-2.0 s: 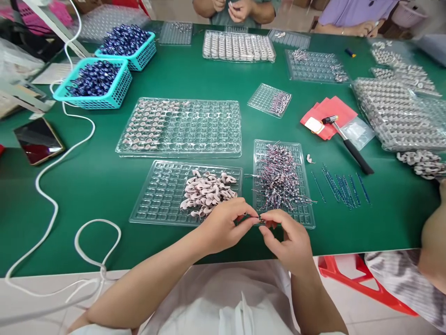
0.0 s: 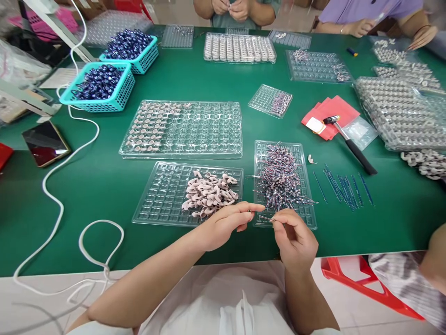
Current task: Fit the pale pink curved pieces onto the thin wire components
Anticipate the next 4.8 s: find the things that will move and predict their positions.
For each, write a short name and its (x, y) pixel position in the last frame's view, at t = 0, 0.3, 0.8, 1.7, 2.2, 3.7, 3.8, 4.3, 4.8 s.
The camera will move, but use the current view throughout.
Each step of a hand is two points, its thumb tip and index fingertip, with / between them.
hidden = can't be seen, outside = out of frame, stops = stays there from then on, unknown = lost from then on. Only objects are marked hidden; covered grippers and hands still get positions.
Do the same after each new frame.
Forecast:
pale pink curved piece: (250, 216) (251, 214) (252, 211) (255, 215) (257, 215) (261, 217) stops
left hand: (252, 214)/(265, 211) (255, 214)/(264, 215) (257, 215)/(262, 212) (257, 217)/(263, 214) (257, 215)/(265, 212) (259, 219)/(262, 217) stops
right hand: (277, 223)/(275, 224) (278, 221)/(276, 222) (276, 221)/(274, 221) (269, 221)/(266, 219) (265, 221)/(262, 219) (269, 224)/(267, 221) stops

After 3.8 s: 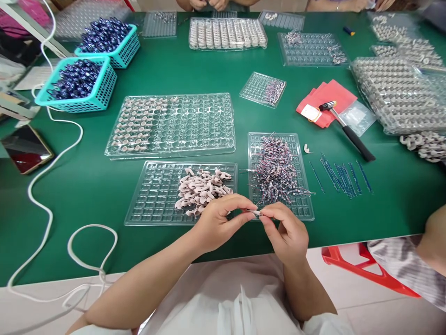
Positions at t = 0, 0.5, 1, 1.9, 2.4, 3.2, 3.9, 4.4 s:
pale pink curved piece: (255, 213) (256, 214) (256, 214) (257, 214) (256, 214) (249, 207) (183, 182) (171, 193)
left hand: (253, 214)/(257, 213) (252, 215)/(258, 213) (252, 215)/(258, 214) (252, 215)/(260, 216) (252, 215)/(260, 216) (249, 209)/(251, 204) (181, 184)/(185, 184) (166, 186)/(177, 189)
right hand: (264, 218)/(261, 215) (265, 219)/(262, 217) (265, 219)/(261, 216) (263, 220)/(260, 215) (263, 220)/(259, 216) (268, 220)/(264, 206) (269, 221)/(264, 213) (266, 221)/(263, 213)

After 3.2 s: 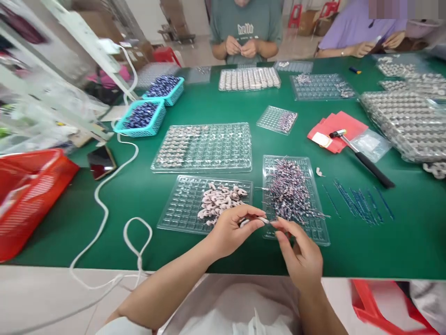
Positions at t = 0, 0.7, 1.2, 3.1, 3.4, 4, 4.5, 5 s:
pale pink curved piece: (263, 221) (210, 194) (201, 202) (166, 159) hidden hidden hidden hidden
left hand: (263, 222)/(265, 218) (210, 195)/(210, 195) (199, 195)/(204, 199) (167, 161)/(172, 161) (178, 162)/(174, 162) (183, 163)/(179, 166) (258, 217)/(265, 217) (266, 218)/(256, 226)

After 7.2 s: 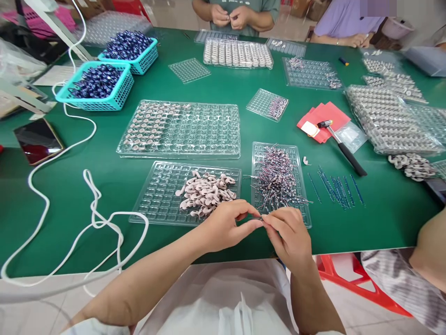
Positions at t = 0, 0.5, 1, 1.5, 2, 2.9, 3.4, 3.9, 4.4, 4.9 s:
pale pink curved piece: hidden hidden hidden hidden hidden (244, 204) (247, 207) (253, 209) (257, 211) (257, 211)
thin wire component: (260, 218) (258, 219) (260, 221) (263, 222) (264, 221) (266, 218) (242, 233) (258, 224) (268, 214) (267, 213)
left hand: (260, 222)/(260, 220) (258, 220)/(254, 225) (261, 223)/(252, 225) (262, 223)/(253, 225) (262, 223)/(254, 226) (250, 204)/(259, 197) (255, 200)/(263, 197) (258, 210)/(263, 213) (261, 214)/(264, 212) (261, 214)/(263, 212)
right hand: (268, 224)/(261, 220) (264, 224)/(261, 222) (267, 225)/(263, 222) (272, 223)/(267, 223) (276, 223)/(271, 222) (278, 222)/(277, 220) (252, 236)/(245, 234) (268, 226)/(266, 224) (280, 218)/(278, 216) (276, 218)/(275, 215)

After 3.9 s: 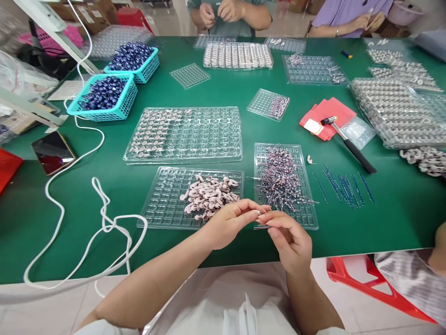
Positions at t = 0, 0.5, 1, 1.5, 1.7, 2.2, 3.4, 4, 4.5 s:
thin wire component: (261, 227) (271, 216) (270, 215) (269, 216) (268, 215) (264, 215) (265, 219) stops
right hand: (273, 229)/(270, 227) (284, 220)/(282, 219) (280, 221)/(278, 218) (275, 222)/(274, 218) (271, 221)/(269, 216) (269, 222)/(264, 215) (269, 224)/(266, 219) stops

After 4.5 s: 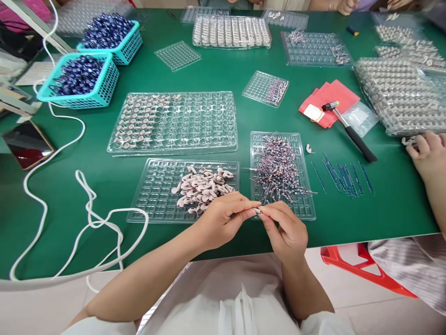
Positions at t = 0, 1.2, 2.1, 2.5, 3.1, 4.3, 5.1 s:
pale pink curved piece: (256, 211) (212, 180) hidden hidden hidden hidden hidden
pale pink curved piece: hidden hidden hidden hidden (251, 213) (235, 210) (234, 210)
left hand: (253, 211)/(265, 208) (215, 189)/(215, 190) (148, 142)/(146, 145) (166, 142)/(164, 146) (250, 213)/(253, 213) (260, 211)/(255, 219) (259, 216)/(255, 222)
right hand: (264, 217)/(259, 211) (266, 216)/(263, 207) (278, 219)/(273, 212) (279, 209)/(275, 208) (274, 205)/(268, 199) (264, 219)/(263, 214) (264, 221)/(259, 222)

